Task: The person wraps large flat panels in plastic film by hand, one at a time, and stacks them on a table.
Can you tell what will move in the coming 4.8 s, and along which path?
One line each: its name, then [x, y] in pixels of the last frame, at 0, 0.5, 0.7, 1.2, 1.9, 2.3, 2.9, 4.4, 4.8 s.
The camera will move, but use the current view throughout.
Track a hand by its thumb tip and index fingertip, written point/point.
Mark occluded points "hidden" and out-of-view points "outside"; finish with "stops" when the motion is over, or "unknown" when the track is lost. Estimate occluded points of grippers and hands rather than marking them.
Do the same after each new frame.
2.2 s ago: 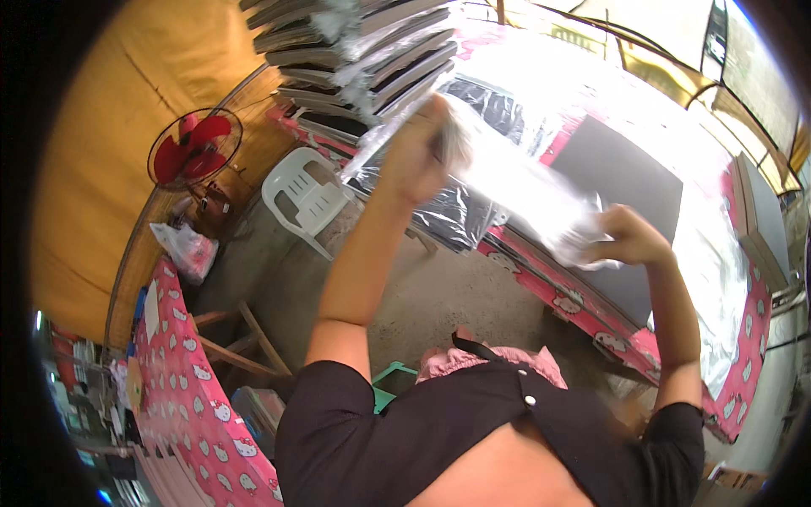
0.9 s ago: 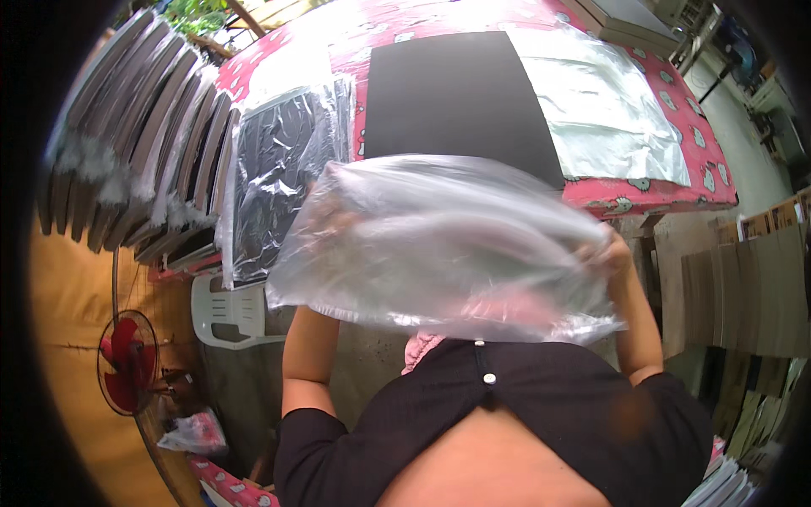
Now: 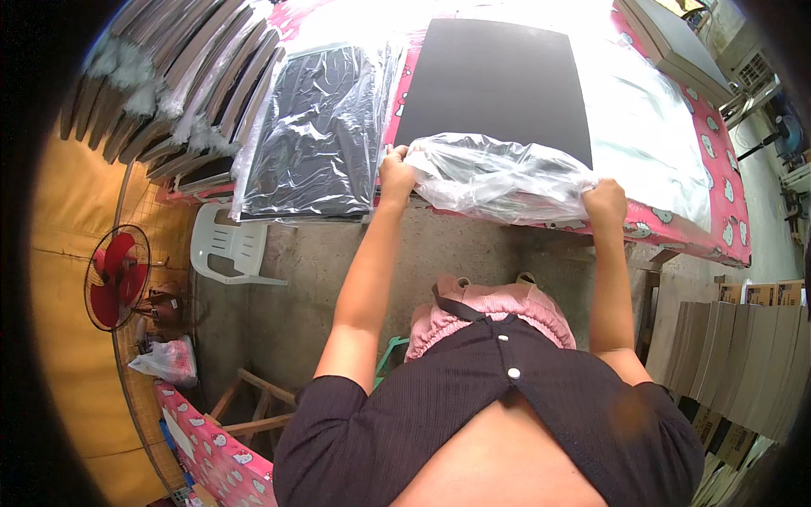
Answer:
clear plastic bag: [501, 180] [502, 250] [495, 241] outside outside outside outside outside [493, 14]
black and white flat panel: [494, 104] [511, 149] [509, 138] outside outside outside outside [504, 11] [510, 86]
left hand: [420, 149]/[417, 153] [402, 230]/[399, 222] [389, 213]/[386, 205] outside unknown
right hand: [589, 187]/[598, 189] [598, 266]/[600, 251] [606, 241]/[607, 225] unknown

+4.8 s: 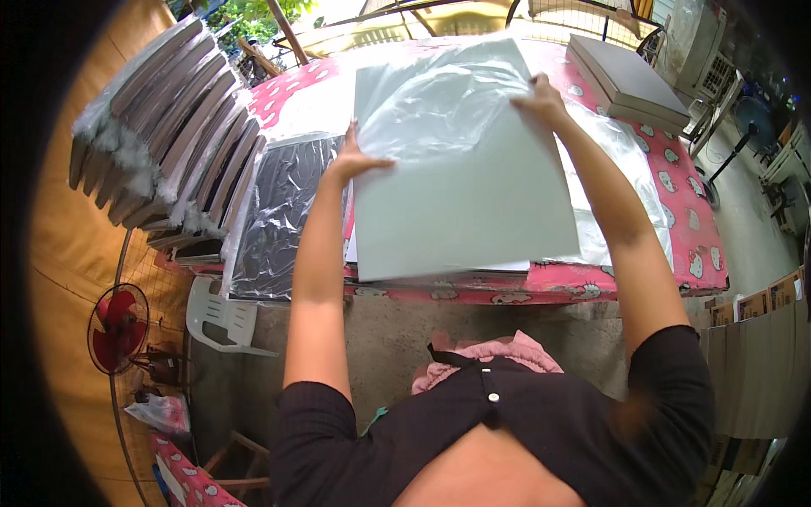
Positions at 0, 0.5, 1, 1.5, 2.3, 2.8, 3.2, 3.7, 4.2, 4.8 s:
clear plastic bag: [437, 101] [467, 181] [469, 246] [344, 225] [301, 222] [301, 224] [288, 214] stops
black and white flat panel: [456, 171] [476, 245] [470, 252] [344, 225] [301, 222] [302, 224] [289, 214] stops
clear plastic bag: [621, 184] [621, 184] [621, 184] [621, 184] [621, 184] [621, 184] [621, 184] [627, 176] [601, 173] [389, 352]
left hand: [388, 168]/[351, 122] [367, 247]/[359, 221] [372, 339]/[370, 324] [235, 286]/[233, 275] [230, 274]/[222, 281] [236, 284]/[221, 296] [267, 221]/[254, 209] unknown
right hand: [514, 111]/[534, 84] [567, 209]/[564, 186] [592, 338]/[585, 315] [454, 323]/[449, 299] [348, 306]/[350, 287] [354, 318]/[346, 296] [564, 263]/[570, 251] [624, 223]/[629, 216] [636, 206]/[637, 202] [370, 257]/[377, 256]

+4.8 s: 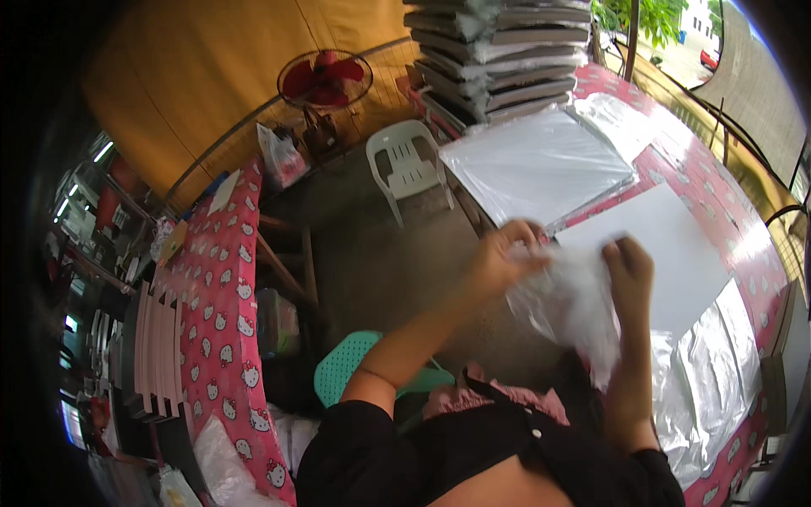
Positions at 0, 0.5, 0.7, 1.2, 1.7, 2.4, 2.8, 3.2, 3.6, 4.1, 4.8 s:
clear plastic bag: [573, 304] [488, 232] [484, 243] [416, 265] [325, 297] [352, 294] [339, 256] [391, 282] [480, 314] [582, 336] [588, 347]
black and white flat panel: [665, 253] [665, 253] [665, 253] [665, 253] [665, 253] [665, 253] [665, 253] [665, 253] [665, 253] [665, 253] [633, 284]
left hand: [542, 262]/[542, 239] [417, 178]/[417, 172] [390, 187]/[390, 182] [322, 251]/[327, 249] [207, 314]/[212, 313] [250, 327]/[251, 309] [289, 338]/[285, 313] [338, 355]/[338, 338] [424, 238]/[425, 240] [570, 237]/[569, 236] [563, 261]/[560, 255]
right hand: [602, 248]/[604, 252] [511, 155]/[509, 154] [510, 156]/[507, 158] [438, 246]/[433, 247] [414, 293]/[402, 294] [420, 222]/[406, 207] [438, 250]/[432, 238] [485, 299]/[484, 288] [556, 358]/[562, 364] [637, 383]/[641, 382] [645, 392]/[642, 404]

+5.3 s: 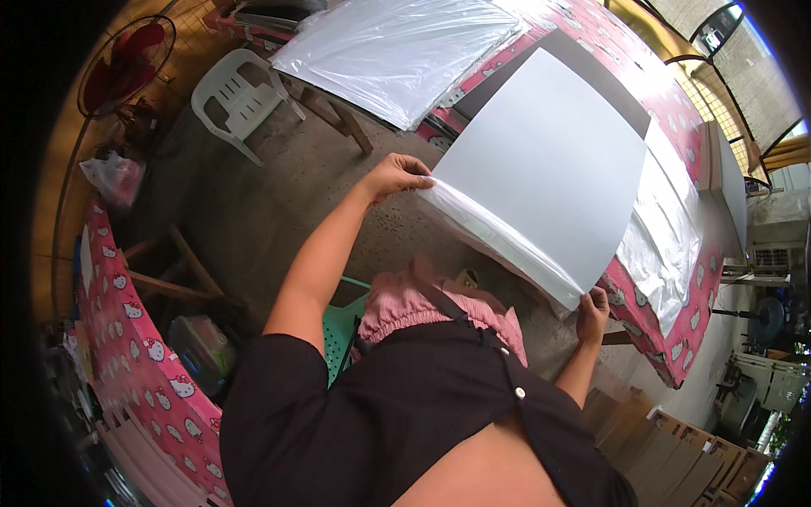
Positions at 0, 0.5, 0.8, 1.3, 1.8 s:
clear plastic bag: [501, 247] [662, 102] hidden [631, 9] [612, 53]
black and white flat panel: [545, 171] [651, 113] [634, 21] [630, 20] [609, 78]
left hand: [431, 181]/[430, 179] outside outside [504, 16]/[498, 14] [486, 54]/[487, 51]
right hand: [585, 293]/[591, 284] [761, 224]/[756, 209] [745, 91]/[737, 88] [682, 117]/[683, 115] [660, 155]/[659, 162]

